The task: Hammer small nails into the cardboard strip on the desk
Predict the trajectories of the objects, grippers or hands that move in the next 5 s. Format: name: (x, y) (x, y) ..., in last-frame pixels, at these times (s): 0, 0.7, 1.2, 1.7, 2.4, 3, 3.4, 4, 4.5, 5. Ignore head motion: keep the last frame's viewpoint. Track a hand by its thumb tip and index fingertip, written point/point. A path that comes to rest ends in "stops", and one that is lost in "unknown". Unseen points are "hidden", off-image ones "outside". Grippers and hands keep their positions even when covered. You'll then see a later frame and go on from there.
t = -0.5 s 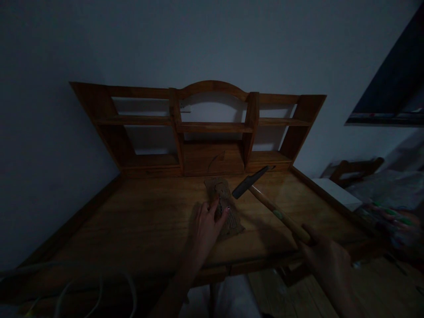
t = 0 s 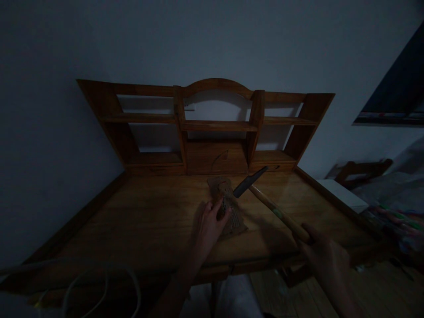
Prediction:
wooden-handled hammer: (270, 205) (272, 207) (274, 207) (263, 211) (256, 211) (258, 214) (265, 204) (260, 210) (260, 211) (292, 197)
left hand: (229, 210)/(223, 197) (231, 211)/(224, 196) (229, 211)/(218, 192) (227, 237)/(228, 215) (226, 236)/(227, 214) (227, 238)/(229, 217) (242, 233)/(231, 209) (244, 232)/(228, 208) (243, 233)/(228, 210) (239, 236)/(234, 216)
right hand: (300, 235)/(302, 226) (304, 239)/(306, 229) (308, 241)/(309, 230) (300, 236)/(297, 224) (292, 231)/(288, 221) (294, 235)/(291, 224) (301, 233)/(303, 223) (293, 233)/(292, 222) (296, 235)/(294, 223) (300, 230)/(301, 227)

